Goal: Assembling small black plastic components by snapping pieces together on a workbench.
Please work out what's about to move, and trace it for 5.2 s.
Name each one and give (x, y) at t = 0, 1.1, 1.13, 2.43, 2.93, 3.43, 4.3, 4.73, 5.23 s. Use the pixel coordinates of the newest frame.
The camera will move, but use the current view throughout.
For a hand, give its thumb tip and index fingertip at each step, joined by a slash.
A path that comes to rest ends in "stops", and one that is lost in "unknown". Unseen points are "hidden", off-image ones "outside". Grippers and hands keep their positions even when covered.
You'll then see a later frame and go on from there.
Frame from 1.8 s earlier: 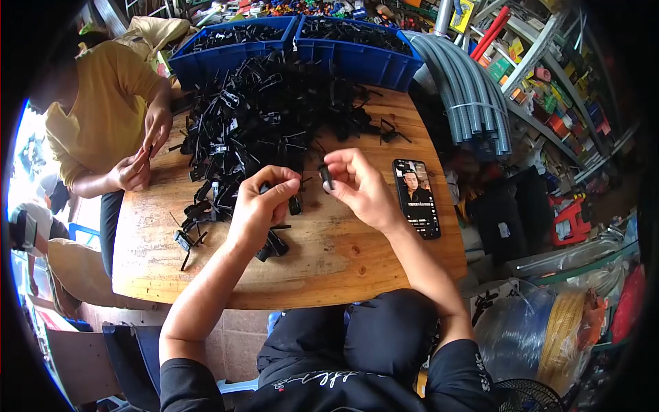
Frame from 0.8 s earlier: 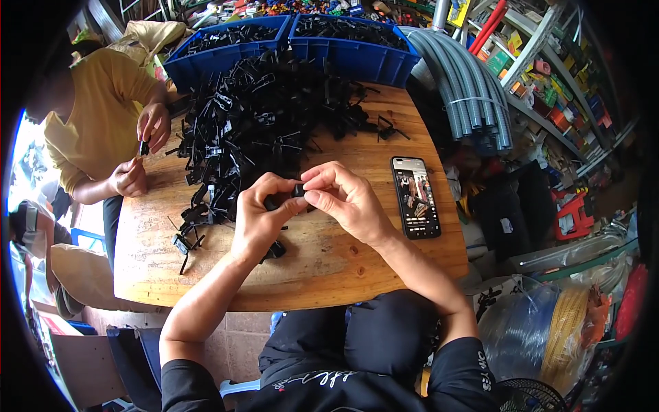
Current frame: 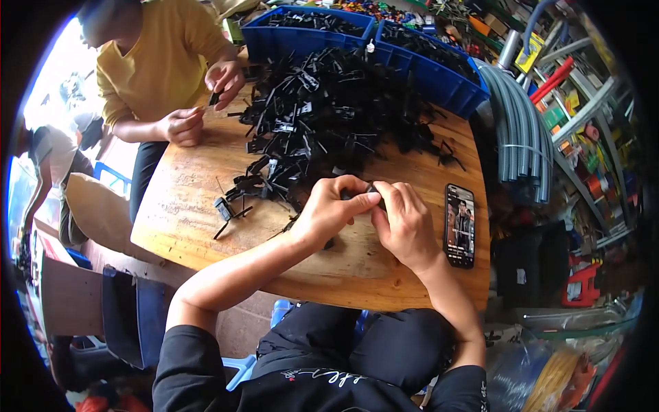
handful of black plastic clips: (347, 195) (342, 216) (341, 213) (326, 178) (346, 192) (325, 176) (336, 192) (336, 189) (343, 200)
small black plastic clip: hidden hidden hidden hidden hidden (364, 179) (373, 191) (377, 189) (369, 195)
left hand: (375, 195)/(369, 197) (366, 191)/(367, 197) (365, 189)/(367, 194) (358, 180)/(354, 177) (372, 198)/(365, 192) (324, 148)/(332, 147) (361, 198)/(359, 185) (362, 195)/(358, 186) (366, 205)/(367, 191)
right hand: (376, 204)/(378, 182) (391, 187)/(400, 177) (390, 188)/(399, 177) (371, 209)/(372, 182) (372, 203)/(375, 183) (370, 193)/(368, 182) (391, 189)/(388, 182) (400, 182)/(396, 172) (383, 194)/(375, 192)

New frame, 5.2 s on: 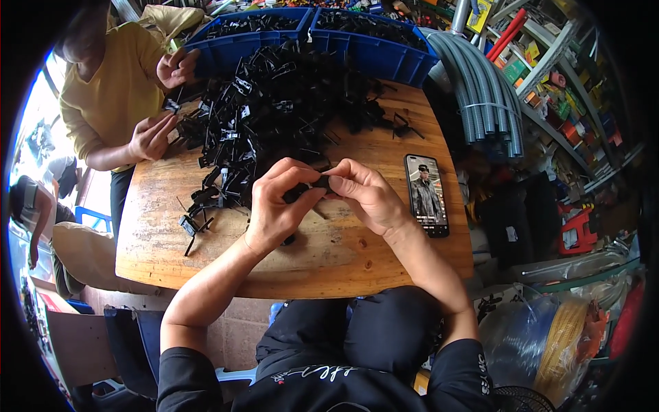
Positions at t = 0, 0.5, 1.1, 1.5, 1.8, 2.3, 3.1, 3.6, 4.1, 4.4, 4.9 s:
handful of black plastic clips: (295, 193) (274, 167) (294, 187) (293, 187) (312, 185) hidden hidden hidden hidden hidden hidden
small black plastic clip: (320, 182) (314, 169) (320, 180) (321, 182) hidden hidden hidden hidden hidden hidden hidden
small black plastic clip: hidden hidden hidden hidden hidden hidden (321, 177) (321, 177) (327, 174) (330, 172) (337, 169)
left hand: (319, 193)/(316, 179) (304, 173)/(302, 170) (321, 187)/(318, 184) (319, 189)/(314, 185) (336, 194)/(322, 162) (359, 211)/(347, 154) (294, 196)/(297, 168) (293, 186)/(302, 163) (285, 165)/(288, 151) (283, 238)/(288, 211) (324, 161)/(315, 135)
right hand: (335, 179)/(327, 178) (322, 197)/(320, 165) (326, 193)/(325, 171) (322, 192)/(323, 174) (322, 179)/(307, 180) (343, 158)/(319, 165) (414, 39)/(423, 37) (439, 45)/(438, 43) (323, 206)/(308, 188) (331, 187)/(321, 181) (337, 169)/(337, 158)

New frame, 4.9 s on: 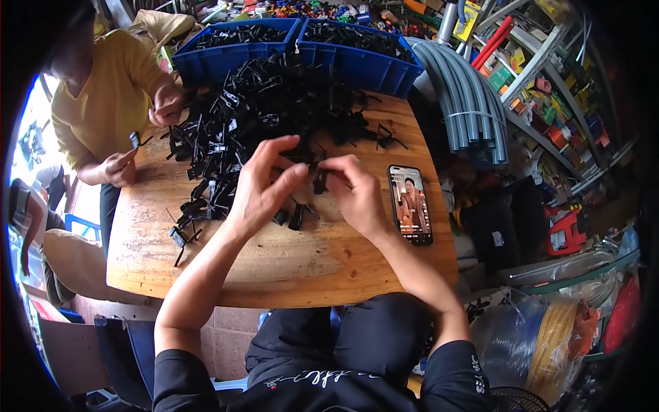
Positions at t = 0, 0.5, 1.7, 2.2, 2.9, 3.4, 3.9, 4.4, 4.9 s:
small black plastic clip: (320, 181) (312, 182) (312, 188) (309, 190) (310, 190) (315, 192) hidden hidden hidden
left hand: (307, 175)/(299, 148) (302, 186)/(302, 180) (303, 193)/(303, 181) (304, 197)/(305, 183) (294, 177)/(295, 178) (314, 199)/(310, 191) (286, 177)/(283, 162) (323, 194)/(322, 176) (326, 190)/(321, 179)
right hand: (321, 182)/(321, 171) (330, 174)/(329, 162) (326, 180)/(322, 178) (322, 183)/(321, 183) (305, 211)/(304, 169) (316, 199)/(313, 179) (335, 191)/(324, 176) (340, 181)/(328, 177) (345, 174)/(342, 164)

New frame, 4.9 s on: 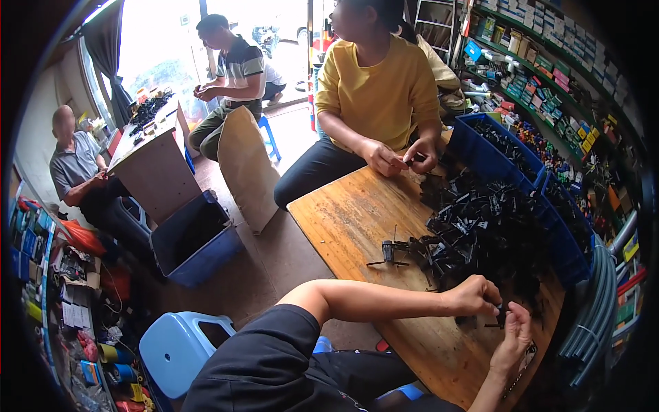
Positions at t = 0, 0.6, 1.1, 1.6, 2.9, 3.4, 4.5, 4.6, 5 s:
small black plastic clip: (501, 315) (500, 307) (490, 306) hidden hidden hidden hidden hidden hidden
small black plastic clip: hidden hidden hidden (457, 316) (490, 304) (491, 307) (487, 313) (489, 315) (489, 308)
left hand: (494, 315)/(495, 305) (497, 300)/(496, 298) (488, 309)/(488, 303) (484, 267)/(483, 263) (487, 302)/(490, 291) (490, 310)/(494, 303) (490, 300)/(486, 305) (490, 303)/(487, 306) (489, 311)/(486, 308)
right hand: (510, 315)/(512, 307) (486, 322)/(503, 302) (487, 313)/(498, 303) (469, 317)/(472, 311) (503, 309)/(508, 303) (501, 307)/(498, 303) (477, 324)/(497, 302) (477, 323)/(497, 302) (484, 313)/(496, 301)

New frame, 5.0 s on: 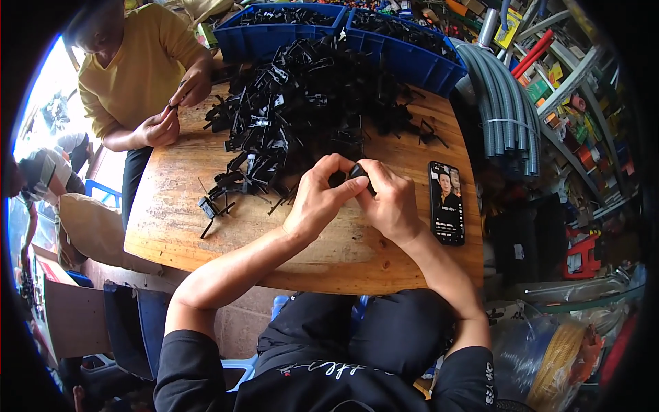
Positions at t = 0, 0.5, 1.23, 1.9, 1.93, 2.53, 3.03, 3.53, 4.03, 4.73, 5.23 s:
small black plastic clip: hidden (321, 193) (358, 174) (368, 172) (370, 172) (364, 179) (360, 175) (345, 159) hidden hidden hidden
small black plastic clip: hidden hidden hidden hidden hidden hidden hidden hidden (378, 164) (357, 169) (355, 179)
left hand: (361, 178)/(355, 176) (290, 124)/(285, 126) (346, 178)/(348, 159) (357, 176)/(353, 169) (359, 177)/(354, 170) (358, 181)/(354, 167) (350, 167)/(352, 170) (351, 163)/(343, 164) (330, 149)/(332, 142) (353, 177)/(349, 170) (350, 185)/(348, 173)
right hand: (358, 182)/(360, 163) (326, 204)/(322, 186) (369, 162)/(370, 154) (383, 158)/(387, 141) (385, 158)/(389, 141) (373, 166)/(368, 171) (356, 187)/(361, 157) (348, 171)/(353, 151) (374, 165)/(370, 149) (372, 168)/(366, 158) (366, 170)/(359, 171)

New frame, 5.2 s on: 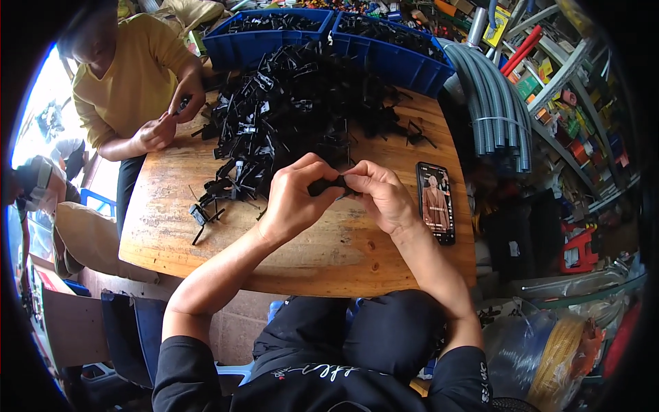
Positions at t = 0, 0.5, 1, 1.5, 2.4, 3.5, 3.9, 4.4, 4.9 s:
small black plastic clip: (341, 183) (345, 188) (328, 164) hidden hidden hidden hidden hidden hidden
left hand: (336, 190)/(333, 177) (335, 181)/(332, 182) (324, 161)/(322, 158) (356, 176)/(339, 125) (340, 215)/(349, 200) (319, 169)/(330, 148) (332, 169)/(333, 158) (336, 186)/(337, 172) (324, 162)/(327, 164)
right hand: (352, 174)/(345, 175) (341, 198)/(342, 169) (336, 174)/(331, 171) (345, 137)/(316, 136) (463, 27)/(446, 31) (352, 177)/(346, 167) (355, 169)/(356, 157) (348, 174)/(345, 172) (339, 196)/(339, 163)

